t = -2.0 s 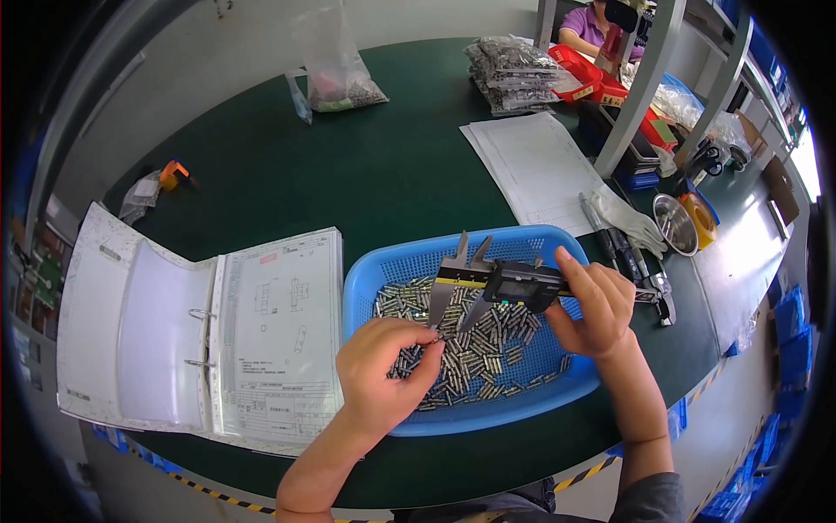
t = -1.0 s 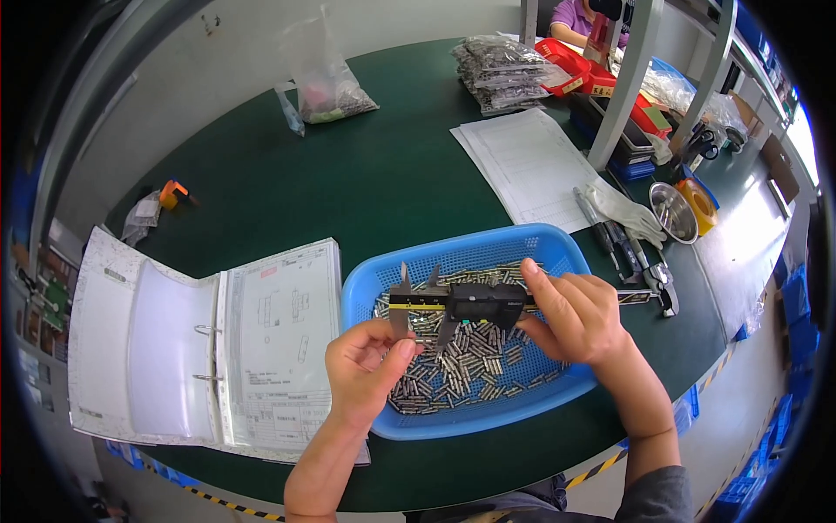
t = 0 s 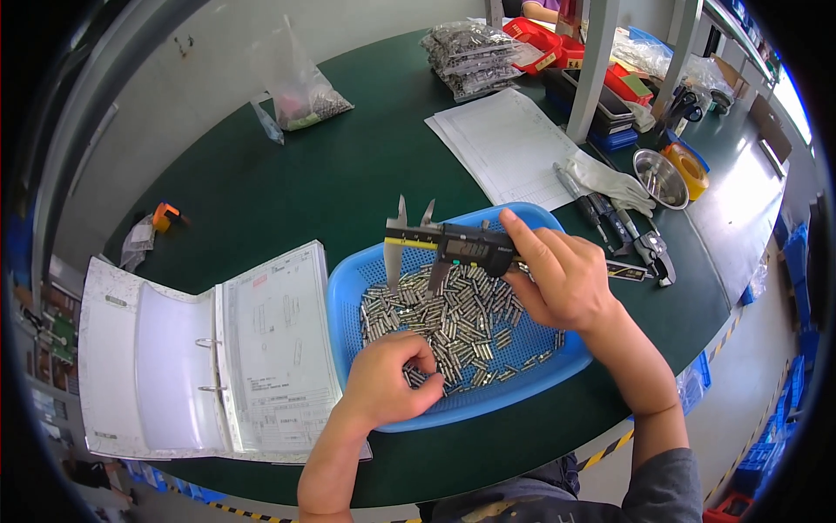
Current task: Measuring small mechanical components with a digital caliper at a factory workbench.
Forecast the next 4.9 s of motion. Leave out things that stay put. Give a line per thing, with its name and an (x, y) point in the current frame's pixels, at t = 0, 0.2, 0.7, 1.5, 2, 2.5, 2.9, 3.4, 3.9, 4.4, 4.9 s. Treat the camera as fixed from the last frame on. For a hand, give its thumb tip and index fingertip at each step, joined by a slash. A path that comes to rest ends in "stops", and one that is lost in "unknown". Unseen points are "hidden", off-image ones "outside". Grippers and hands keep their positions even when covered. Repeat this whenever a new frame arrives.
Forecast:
digital caliper: (470, 248) (463, 255) (461, 258) (460, 288) (456, 290) (451, 294) (460, 258) (458, 268) (456, 289) (453, 289) (454, 308)
left hand: (428, 373)/(425, 367) (411, 347)/(414, 341) (403, 349)/(404, 347) (409, 338)/(374, 298) (405, 345)/(369, 301) (409, 340)/(384, 301) (419, 356)/(413, 343) (414, 340)/(405, 331) (403, 341)/(396, 325) (403, 342)/(396, 324) (368, 326)/(376, 304)
right hand: (515, 278)/(510, 213) (514, 282)/(506, 220) (509, 283)/(503, 221) (511, 298)/(490, 250) (499, 307)/(511, 273) (497, 306)/(492, 256) (509, 282)/(504, 223) (506, 288)/(500, 233) (506, 300)/(495, 249) (495, 311)/(515, 277) (498, 318)/(500, 273)

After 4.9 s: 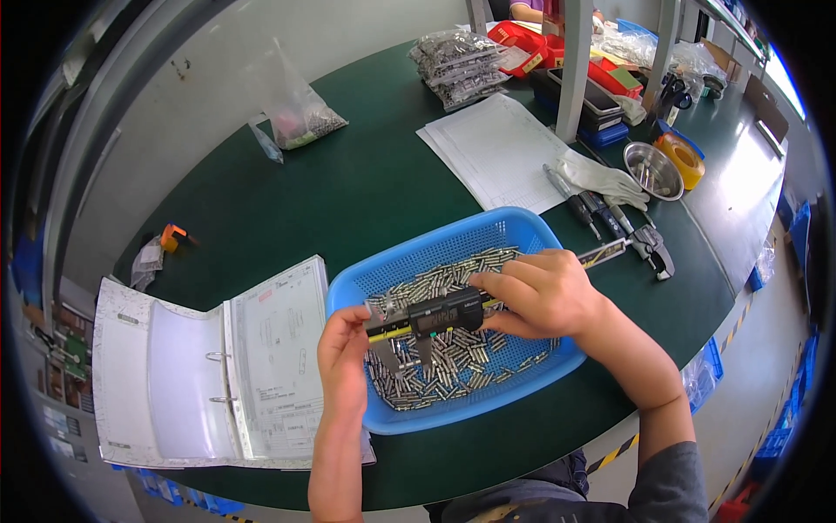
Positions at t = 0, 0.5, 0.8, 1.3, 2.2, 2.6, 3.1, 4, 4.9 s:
digital caliper: (441, 314) (449, 304) (444, 285) (443, 285) (434, 299) (433, 295) (432, 300) (443, 274) (463, 291)
small metal pin: hidden hidden hidden (396, 337) (397, 344) (398, 344) (390, 340) (395, 343) (399, 355)
left hand: (365, 334)/(371, 313) (408, 359)/(409, 344) (407, 349)/(402, 337) (387, 346)/(380, 334) (390, 348)/(388, 338) (394, 347)/(391, 337) (381, 346)/(382, 336) (388, 346)/(385, 336) (378, 346)/(385, 339)
right hand: (486, 322)/(484, 278) (501, 302)/(486, 257) (497, 293)/(488, 243) (495, 293)/(481, 241) (485, 310)/(502, 279) (488, 305)/(492, 270) (482, 308)/(487, 273) (488, 295)/(490, 255) (494, 305)/(493, 259)

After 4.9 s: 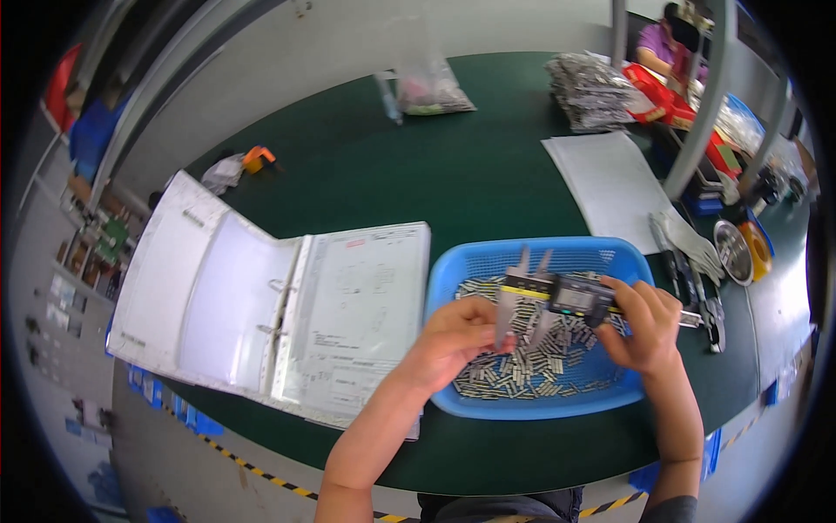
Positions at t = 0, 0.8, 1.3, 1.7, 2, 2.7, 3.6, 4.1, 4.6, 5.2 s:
digital caliper: (577, 299) (591, 307) (581, 301) (578, 297) (613, 256) (630, 273) (591, 330) (581, 290) (566, 303) (553, 298)
small metal pin: (504, 340) (472, 307) (473, 313) (472, 316) (481, 321) hidden (524, 326) (510, 326) (505, 323) (499, 325)
left hand: (488, 325)/(495, 321) (456, 296)/(461, 309) (455, 299)/(460, 312) (459, 303)/(461, 314) (471, 311)/(470, 321) (529, 341)/(523, 334) (523, 334)/(519, 323) (503, 334)/(502, 321) (493, 330)/(491, 315) (490, 329)/(490, 317)
right hand: (598, 320)/(612, 279) (596, 327)/(620, 300) (583, 324)/(620, 304) (584, 322)/(618, 301) (619, 287)/(642, 279) (629, 303)/(657, 282) (582, 338)/(623, 305) (602, 315)/(615, 262) (594, 320)/(604, 271) (585, 321)/(610, 304)

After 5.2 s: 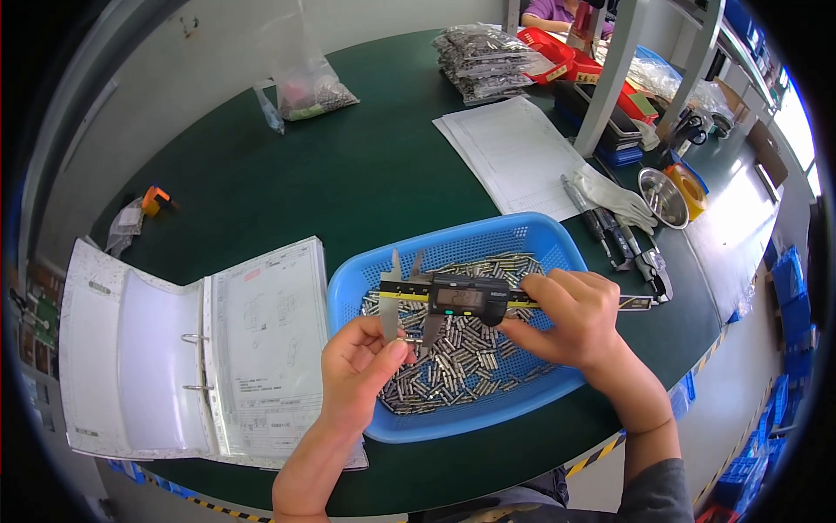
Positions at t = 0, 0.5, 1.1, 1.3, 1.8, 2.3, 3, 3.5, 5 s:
digital caliper: (464, 298) (465, 295) (481, 285) (480, 285) (473, 285) (477, 297) (499, 238) (503, 227) (495, 265)
left hand: (401, 348)/(398, 334) (402, 347)/(399, 333) (406, 346)/(403, 334) (406, 347)/(403, 336) (408, 353)/(404, 333) (365, 334)/(358, 322) (394, 330)/(399, 328) (394, 305)/(397, 300) (425, 336)/(422, 336)
right hand: (507, 315)/(533, 292) (510, 317)/(526, 283) (516, 308)/(530, 276) (515, 311)/(534, 279) (513, 311)/(540, 286) (521, 318)/(529, 281) (531, 271)/(547, 235) (530, 263)/(547, 226) (523, 294)/(534, 255)

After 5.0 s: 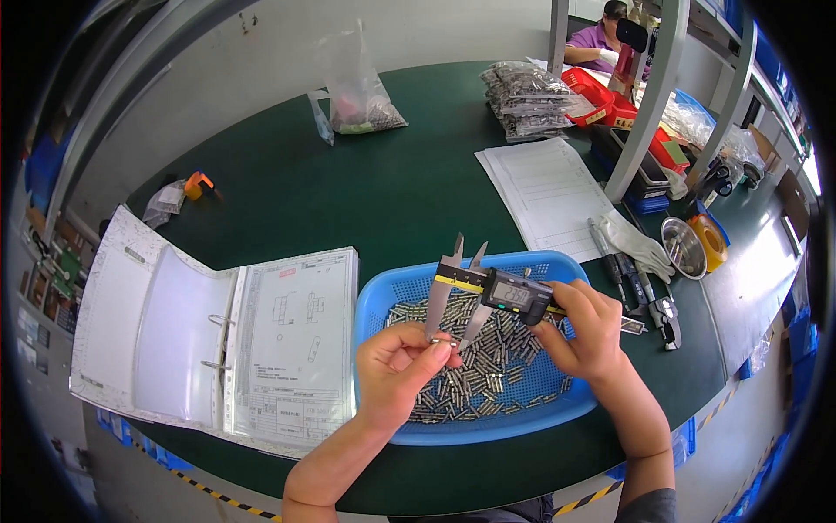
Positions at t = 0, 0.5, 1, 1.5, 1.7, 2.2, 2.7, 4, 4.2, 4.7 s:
digital caliper: (513, 294) (511, 294) (504, 294) (508, 267) (503, 272) (511, 277) (514, 289) (500, 290) (518, 267) (503, 279)
small metal pin: (445, 343) (445, 343) (442, 343) (442, 386) hidden hidden hidden hidden hidden hidden
small metal pin: hidden hidden hidden hidden hidden (435, 317) (446, 333) (442, 333) hidden hidden
left hand: (442, 349)/(439, 348) (439, 347)/(442, 343) (440, 343)/(437, 331) (445, 386)/(436, 374) (424, 337)/(420, 329) (441, 329)/(430, 316) (437, 339)/(433, 323) (435, 336)/(429, 327) (457, 361)/(448, 364) (432, 355)/(434, 345)
right hand: (535, 323)/(549, 289) (535, 324)/(553, 290) (532, 322)/(556, 297) (540, 303)/(555, 273) (537, 306)/(551, 281) (538, 309)/(557, 278) (538, 316)/(551, 283) (532, 319)/(551, 287) (540, 305)/(556, 274) (536, 310)/(553, 279)

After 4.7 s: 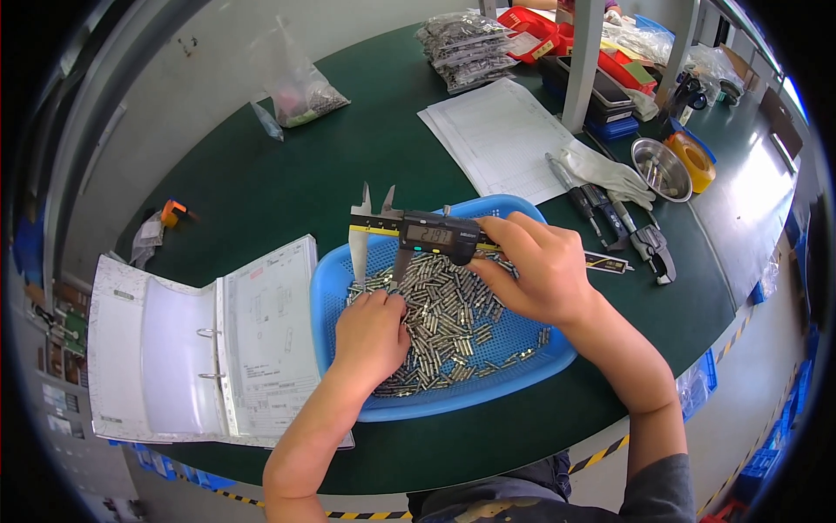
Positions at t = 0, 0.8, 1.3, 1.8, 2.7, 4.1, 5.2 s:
digital caliper: (434, 237) (443, 237) (451, 246) (446, 248) (476, 220) (436, 236) (459, 232)
left hand: (399, 327)/(398, 316) (387, 307)/(383, 296) (378, 312)/(372, 301) (375, 313)/(372, 301) (411, 292)/(408, 288) (402, 320)/(396, 316) (383, 302)/(378, 289)
right hand: (480, 263)/(489, 227) (483, 267)/(492, 227) (482, 273)/(488, 233) (480, 276)/(491, 239) (510, 251)/(504, 218) (483, 263)/(489, 227) (493, 260)/(499, 228)

